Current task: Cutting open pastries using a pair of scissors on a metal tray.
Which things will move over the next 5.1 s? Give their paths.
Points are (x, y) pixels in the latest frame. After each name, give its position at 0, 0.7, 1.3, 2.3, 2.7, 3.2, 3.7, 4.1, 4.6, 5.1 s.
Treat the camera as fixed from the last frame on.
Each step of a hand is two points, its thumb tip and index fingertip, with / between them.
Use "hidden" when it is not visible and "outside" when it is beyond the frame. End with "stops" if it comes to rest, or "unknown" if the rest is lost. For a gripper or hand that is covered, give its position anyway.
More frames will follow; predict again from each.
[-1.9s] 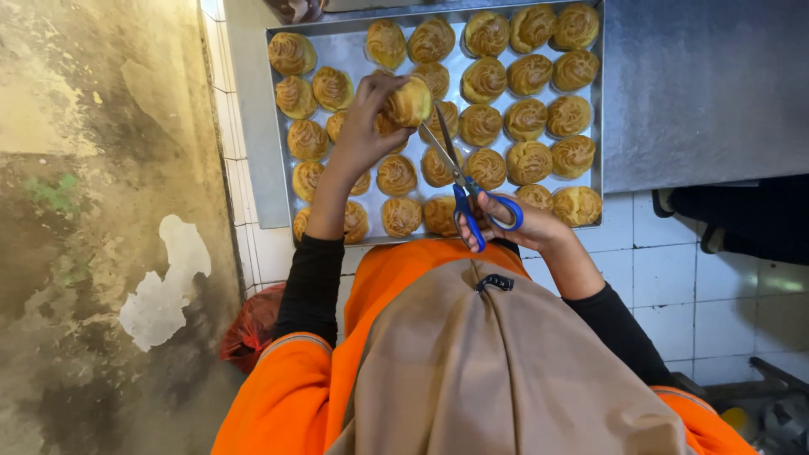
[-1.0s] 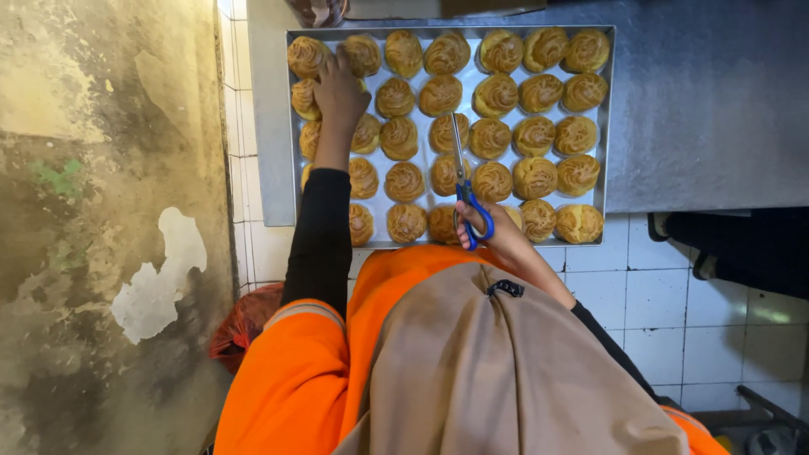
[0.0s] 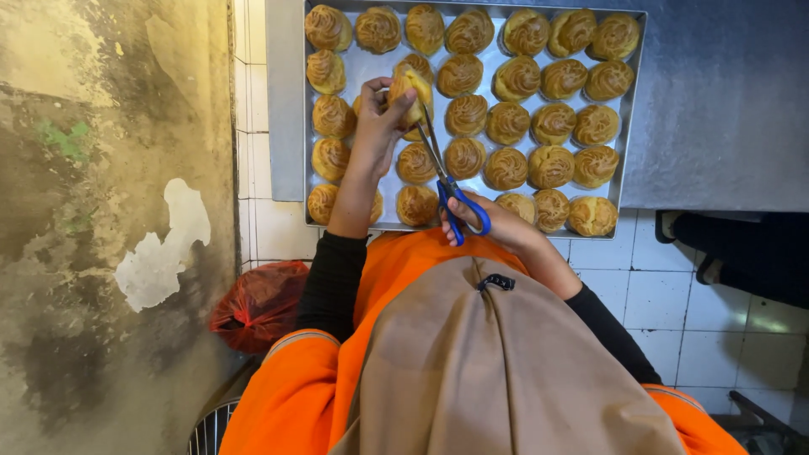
blue-handled scissors: (446, 181) (459, 177) (511, 178) (676, 361) (660, 342) (626, 295) (582, 272) (598, 270) (561, 263) (570, 264)
golden choux pastry: (411, 96) (376, 58) (413, 34) stops
golden choux pastry: (380, 114) (380, 114) (385, 86) outside outside outside (578, 120) (365, 49) (409, 60) (449, 70)
golden choux pastry: (391, 150) (391, 150) (391, 150) (391, 150) (391, 150) (391, 150) (391, 150) (391, 150) (387, 114) (433, 90)
left hand: (408, 94)/(393, 82) (392, 72)/(365, 42) (362, 102)/(338, 64) outside outside (751, 224)/(738, 175) (494, 66)/(504, 67) (369, 10)/(346, 1) (396, 112)/(381, 80) (395, 78)/(362, 45)
right hand: (451, 198)/(447, 216) (454, 190)/(458, 210) (501, 194)/(494, 210) (667, 432)/(616, 358) (642, 401)/(609, 341) (593, 317)/(588, 306) (553, 296)/(557, 293) (571, 297)/(571, 290) (538, 286)/(552, 276) (546, 293)/(557, 292)

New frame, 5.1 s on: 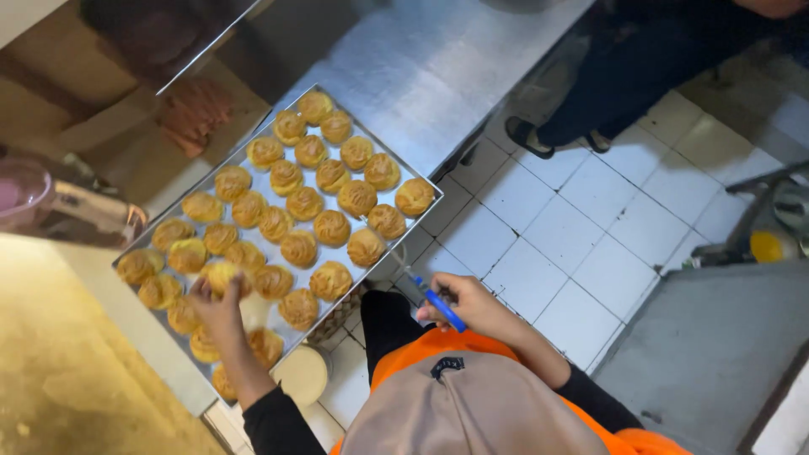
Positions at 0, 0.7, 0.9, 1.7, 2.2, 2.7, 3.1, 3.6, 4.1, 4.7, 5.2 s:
blue-handled scissors: (418, 282) (401, 297) (401, 301) (379, 308) (370, 301) (346, 336) (350, 325) (382, 294) (345, 318) (302, 342) (308, 346)
golden choux pastry: (224, 279) (268, 246) (258, 257) (192, 297) (232, 342) stops
golden choux pastry: (263, 348) (263, 348) (263, 348) (263, 348) (243, 334) (239, 323) (265, 324) (288, 319) (300, 336) stops
golden choux pastry: (226, 380) (226, 380) (226, 380) (226, 380) (226, 380) (226, 380) (226, 380) (226, 380) (235, 361) outside outside
left hand: (237, 276)/(200, 279) (306, 227)/(274, 193) (299, 239)/(272, 204) (230, 266)/(184, 279) (272, 328)/(237, 323) (286, 313)/(249, 296) (321, 316)/(274, 297) (319, 316)/(288, 300) (304, 331)/(268, 323) (206, 337)/(168, 331) (205, 348)/(174, 338)
right hand: (421, 316)/(434, 305) (435, 340)/(405, 326) (432, 340)/(409, 329) (394, 332)/(393, 326) (380, 327)/(387, 320) (368, 350)/(373, 350) (363, 349)/(373, 342) (397, 316)/(412, 305) (355, 323)/(374, 324) (325, 356)/(336, 348) (333, 365)/(342, 351)

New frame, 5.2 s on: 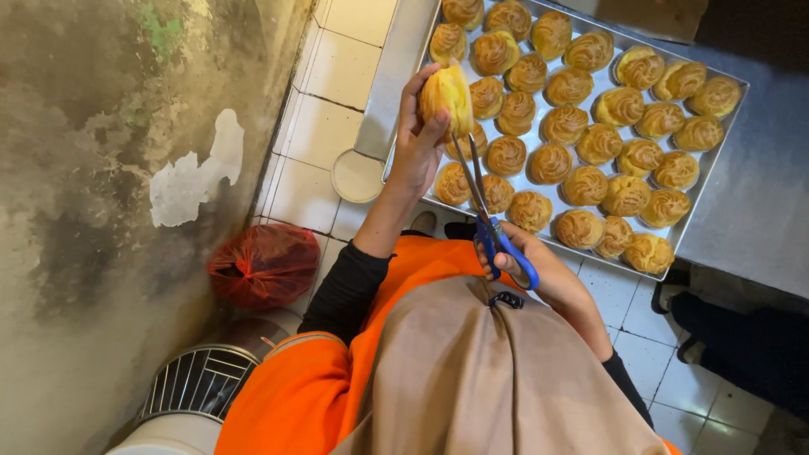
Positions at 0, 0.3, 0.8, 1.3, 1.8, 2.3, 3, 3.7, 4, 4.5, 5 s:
blue-handled scissors: (485, 219) (486, 218) (481, 205) (485, 238) (493, 225) (492, 211) (487, 215) (484, 211) (482, 211) (506, 219) (512, 213)
golden choux pastry: (446, 102) (453, 112) (478, 127) (435, 178) stops
golden choux pastry: (466, 98) (466, 98) (466, 98) (466, 98) (450, 131) (459, 109) (465, 105) (467, 122) (457, 119) (449, 124) (449, 138)
left hand: (449, 116)/(436, 71) (452, 124)/(438, 80) (461, 138)/(447, 95) (431, 187)/(425, 158) (431, 152)/(428, 112) (460, 130)/(425, 87) (457, 126)/(437, 99) (468, 137)/(448, 95) (463, 139)/(443, 97) (445, 140)/(429, 113) (452, 106)/(445, 67)
right hand: (497, 262)/(484, 248) (494, 260)/(485, 252) (475, 236)/(487, 240) (484, 261)/(503, 259) (486, 251)/(503, 253) (499, 236)/(488, 240) (501, 250)/(486, 249) (498, 245)/(478, 248) (476, 241)/(480, 243) (497, 238)/(508, 247) (502, 235)/(504, 244)

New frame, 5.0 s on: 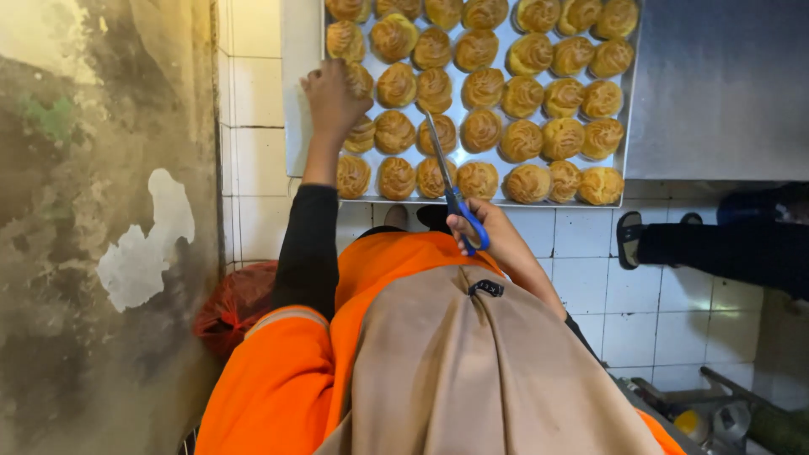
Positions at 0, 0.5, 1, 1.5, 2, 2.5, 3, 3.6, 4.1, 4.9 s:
blue-handled scissors: (453, 193) (437, 199) (440, 196) (476, 210) (475, 230) (439, 275) (592, 249) (601, 222) (494, 186) (342, 158)
golden choux pastry: (354, 82) (388, 96) (405, 108) (365, 119) stops
golden choux pastry: (345, 42) (345, 42) (345, 42) (348, 54) (370, 57) (356, 74) (512, 69) (586, 94) (453, 54) (241, 19)
left hand: (367, 102)/(345, 66) (410, 129)/(379, 74) (423, 138)/(396, 86) (362, 72)/(339, 39) (391, 75)/(355, 36) (384, 92)/(336, 23) (495, 102)/(468, 18) (562, 120)/(545, 47) (466, 77)/(432, 13) (276, 32)/outside
right hand: (450, 219)/(456, 226) (460, 223)/(455, 239) (436, 222)/(441, 224) (463, 224)/(472, 239) (469, 229)/(461, 244) (447, 255)/(431, 239) (483, 248)/(474, 231) (505, 238)/(500, 213) (472, 213)/(474, 202) (400, 187)/(402, 200)

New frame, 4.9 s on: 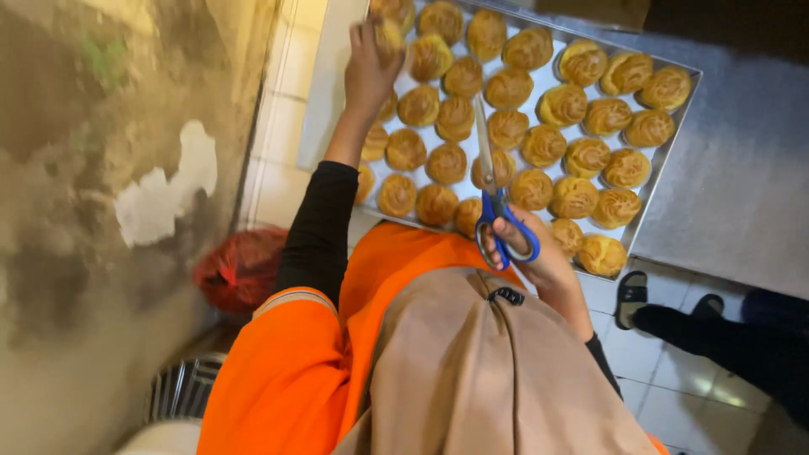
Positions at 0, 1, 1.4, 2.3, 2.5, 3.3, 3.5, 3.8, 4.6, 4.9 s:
blue-handled scissors: (492, 196) (619, 256) (787, 344) outside (744, 332) (726, 145) (726, 145) (726, 145) hidden hidden
golden choux pastry: (392, 10) (568, 77) outside outside (808, 185) (361, 4) outside outside hidden hidden
left hand: (403, 54)/(378, 20) (534, 96)/(521, 24) (736, 217)/(781, 157) (727, 258)/(773, 209) (684, 143)/(701, 91) (362, 23)/outside outside outside (574, 294)/(589, 307) (549, 274)/(545, 277)
right hand: (498, 220)/(493, 231) (522, 258)/(512, 261) (631, 336)/(600, 313) (640, 320)/(625, 313) (612, 282)/(608, 291) (645, 165)/(659, 162) (637, 193)/(647, 189) (612, 242)/(621, 237) (584, 289)/(590, 288) (582, 261)/(583, 257)

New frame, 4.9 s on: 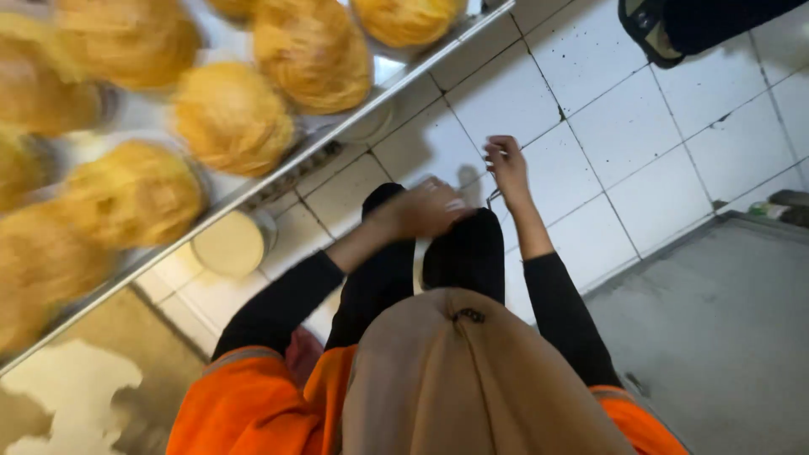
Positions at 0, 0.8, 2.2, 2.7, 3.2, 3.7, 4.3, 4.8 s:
white lidded bucket: (367, 124) (449, 62) (478, 31) stops
red plastic box lid: hidden hidden (384, 73) (376, 42) (384, 48) stops
clear plastic box with red latch: hidden hidden (406, 123) (403, 104) stops
cream and green Mero pouch: hidden hidden hidden (413, 108) (418, 119) (479, 84) (545, 80) (556, 77)
left hand: (456, 206)/(456, 211) (430, 118)/(432, 99) (374, 153)/(395, 174) (366, 111)/(374, 113) (413, 142)/(410, 118) (450, 112)/(455, 79) (534, 98)/(529, 55) (531, 101)/(530, 64)
right hand: (491, 145)/(490, 138) (441, 106)/(437, 96) (457, 87)/(470, 81) (429, 57)/(429, 34) (453, 63)/(454, 50) (474, 139)/(474, 100) (525, 122)/(517, 91) (534, 112)/(530, 75)

